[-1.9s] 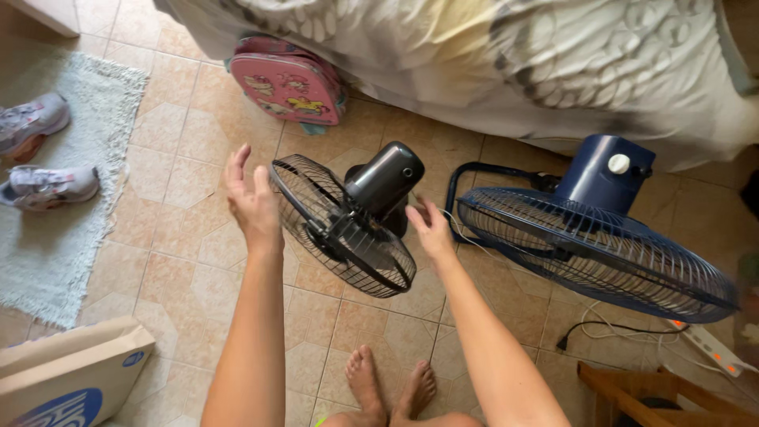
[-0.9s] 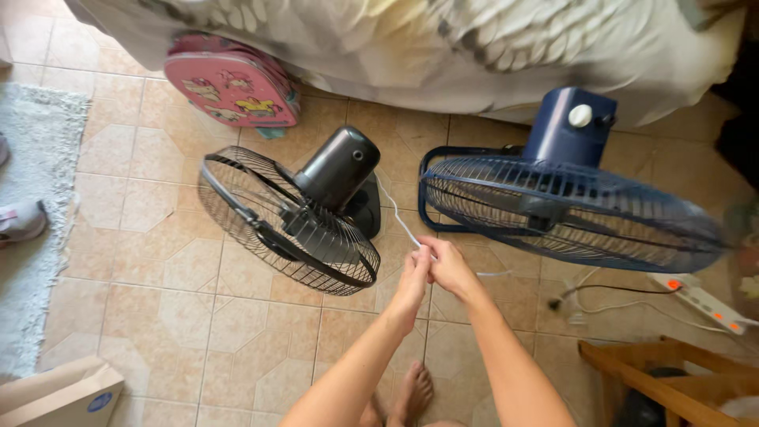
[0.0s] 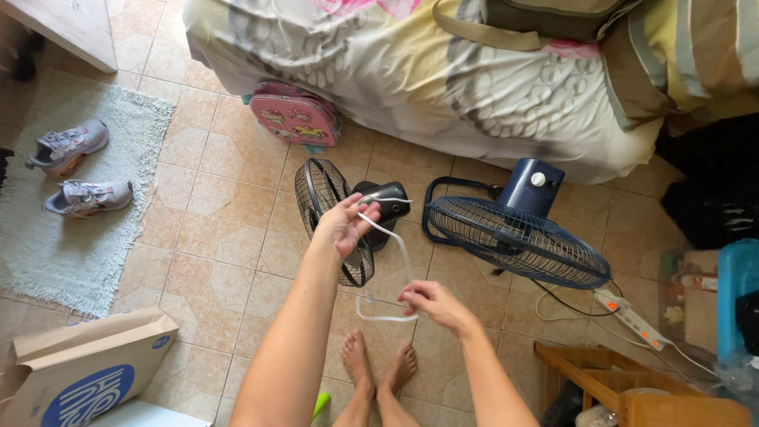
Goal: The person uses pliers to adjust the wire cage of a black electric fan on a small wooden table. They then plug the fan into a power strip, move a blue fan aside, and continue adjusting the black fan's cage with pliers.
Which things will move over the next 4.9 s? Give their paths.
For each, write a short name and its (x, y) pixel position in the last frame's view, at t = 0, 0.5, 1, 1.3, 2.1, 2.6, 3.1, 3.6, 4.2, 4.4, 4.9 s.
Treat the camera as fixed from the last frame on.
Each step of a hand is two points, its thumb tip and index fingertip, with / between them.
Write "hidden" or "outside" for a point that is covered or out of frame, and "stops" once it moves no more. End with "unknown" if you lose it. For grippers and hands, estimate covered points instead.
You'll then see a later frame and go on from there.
small fan's white cord: (401, 249) (416, 206) (409, 225) (408, 235) (402, 228) (381, 223) (372, 202) (359, 221) (359, 221) (359, 221) hidden
left hand: (363, 209)/(364, 196) (387, 205)/(392, 204) (389, 247)/(379, 251) (389, 261)/(366, 235) (379, 214)/(391, 214) (354, 186)/(354, 186) (381, 244)/(378, 245) (503, 267)/(506, 255) outside outside (731, 360)/(732, 346)
right hand: (402, 294)/(398, 298) (441, 235)/(440, 222) (434, 254)/(439, 249) (433, 279)/(433, 277) (424, 257)/(413, 256) (405, 229)/(404, 214) (404, 244)/(408, 225) (522, 282)/(523, 263) outside outside (709, 374)/(705, 376)

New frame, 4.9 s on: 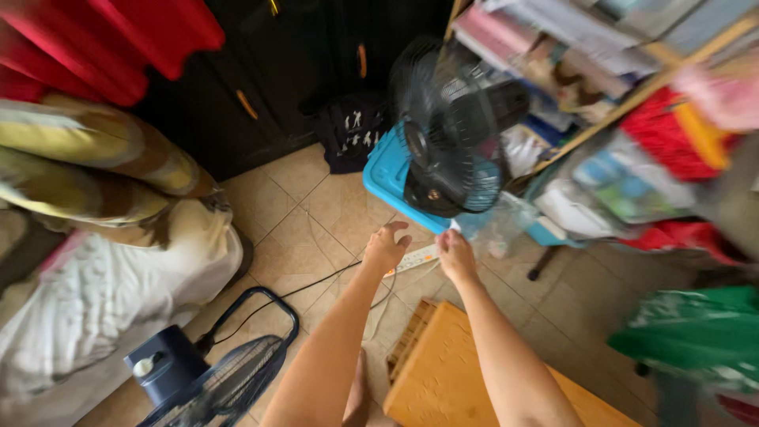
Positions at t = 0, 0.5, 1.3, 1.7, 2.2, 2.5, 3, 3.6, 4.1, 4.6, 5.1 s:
white power strip: (413, 259) (413, 259) (419, 238) (422, 243) (410, 254) (397, 258) (395, 255) (398, 245) (389, 249) (378, 247) (367, 256)
white cord with plug: hidden hidden hidden hidden (451, 251) (426, 245) (435, 241) (435, 233) (430, 240) (421, 243) (430, 258)
left hand: (409, 237)/(405, 223) (405, 220)/(403, 209) (406, 243)/(404, 235) (410, 248)/(408, 239) (420, 257)/(418, 245) (419, 257)/(421, 240) (424, 262)/(428, 237) (428, 254)/(433, 231) (418, 259)/(414, 243) (411, 245)/(402, 229) (393, 252)/(386, 231)
right hand: (439, 236)/(443, 237) (446, 184)/(456, 183) (451, 255)/(461, 251) (468, 250)/(465, 232) (456, 259)/(459, 258) (440, 251)/(444, 252) (441, 248)/(439, 244) (449, 241)/(445, 238) (438, 245)/(436, 243) (437, 247)/(413, 236) (438, 266)/(434, 257)

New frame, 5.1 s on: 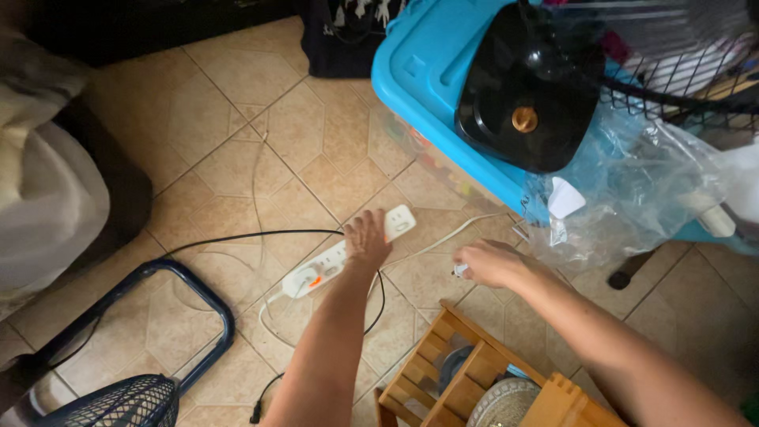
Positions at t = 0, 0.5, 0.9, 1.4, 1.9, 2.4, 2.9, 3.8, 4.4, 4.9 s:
black GoldStar fan: (599, 65) (599, 65) (599, 65) (599, 65) (599, 65) (601, 43) (644, 182) outside outside outside
white cord with plug: (461, 269) (484, 275) (637, 271) (726, 249) (632, 184) hidden hidden (590, 234) stops
left hand: (389, 245)/(380, 212) (372, 254)/(362, 212) (425, 278)/(418, 245) unknown
right hand: (468, 278)/(459, 261) (485, 283)/(482, 281) outside/(724, 307) outside outside outside outside unknown

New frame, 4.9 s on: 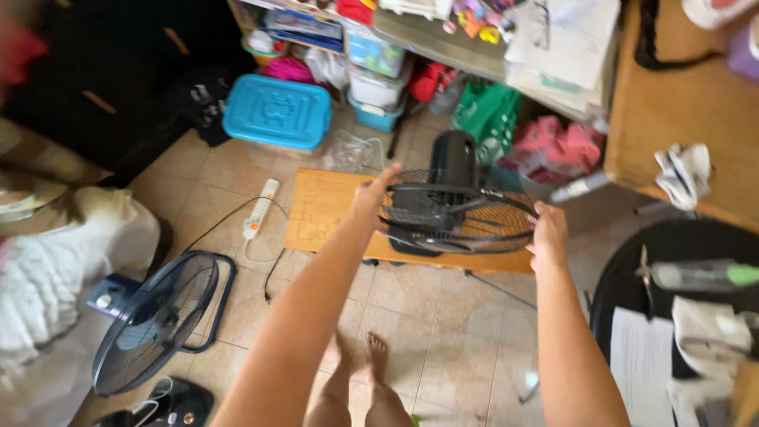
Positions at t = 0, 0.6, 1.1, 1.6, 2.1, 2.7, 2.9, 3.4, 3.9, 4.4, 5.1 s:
blue fan: (154, 318) (154, 318) (154, 318) (187, 322) (202, 315) (224, 296) (230, 255) (293, 163) (302, 126) (292, 116) (296, 122)
black GoldStar fan: (454, 208) (470, 220) stops
black cord with plug: (270, 282) (270, 282) (270, 282) (270, 282) (270, 282) (265, 286) (262, 288) (256, 292) (261, 264) (265, 250) (277, 275)
left hand: (397, 167)/(376, 181) (274, 225)/(271, 221) (125, 328)/(122, 328) (86, 395)/(108, 411) (106, 384)/(118, 376) (73, 372)/(84, 365) (52, 313)/(63, 311) (135, 144)/(145, 152) (176, 57)/(193, 71) (174, 31)/(186, 50) (163, 33)/(179, 49)
right hand: (543, 205)/(539, 205) (290, 199)/(286, 191) (186, 275)/(186, 273) (176, 266)/(188, 265) (190, 263)/(195, 272) (226, 235)/(225, 236) (259, 203)/(256, 213) (340, 130)/(331, 138) (344, 92)/(334, 98) (332, 82)/(331, 92) (332, 85)/(321, 100)

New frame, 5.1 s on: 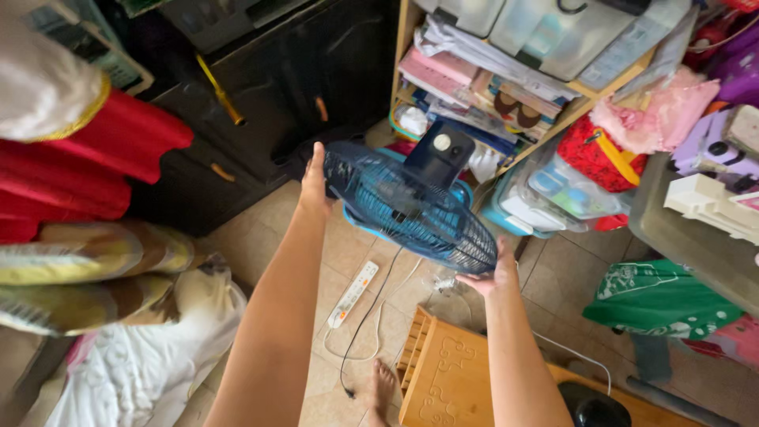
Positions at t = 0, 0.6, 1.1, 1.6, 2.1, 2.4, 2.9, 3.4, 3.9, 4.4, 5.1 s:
blue fan: (413, 198) (447, 191) stops
white power strip: (352, 294) (352, 294) (352, 294) (352, 294) (364, 294) (369, 290) (371, 287) (371, 287) (373, 287) (376, 281) (377, 279)
black cord with plug: (345, 374) (345, 374) (345, 374) (360, 376) (373, 324) (379, 279) (377, 276) (376, 276) (373, 272) (375, 275) (369, 269)
left hand: (319, 145)/(328, 150) (331, 256)/(329, 250) (342, 348)/(338, 338) (360, 333)/(357, 326) (359, 309)/(358, 305) (361, 308)/(359, 299) (360, 306)/(359, 304) (356, 307)/(359, 305) (363, 310)/(361, 304) stops
right hand: (504, 237)/(477, 241) (427, 293)/(426, 282) (360, 354)/(360, 348) (355, 366)/(363, 361) (378, 312)/(380, 314) (392, 275)/(393, 276) (388, 265)/(387, 264) (381, 268)/(381, 267) (381, 268)/(381, 268) (380, 274)/(381, 269) (376, 277)/(383, 265)

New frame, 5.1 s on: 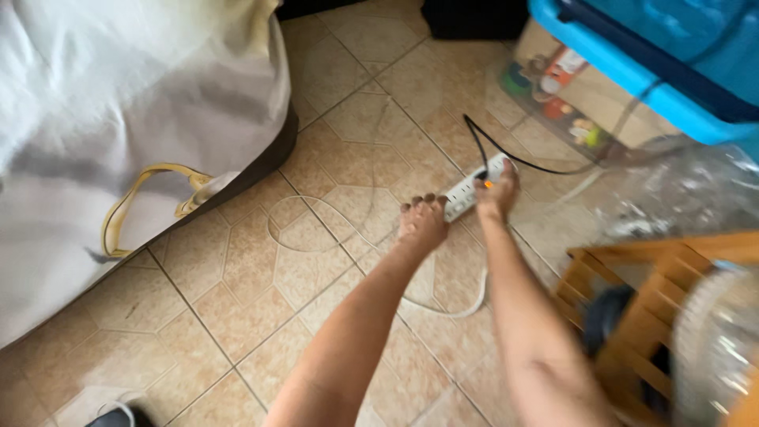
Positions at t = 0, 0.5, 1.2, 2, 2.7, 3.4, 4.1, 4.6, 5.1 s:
blue fan: (670, 71) (670, 71) (670, 71) (693, 46) outside outside stops
left hand: (447, 224)/(444, 205) (606, 207)/(610, 146) unknown
right hand: (478, 182)/(502, 162) (637, 131)/(634, 117) unknown

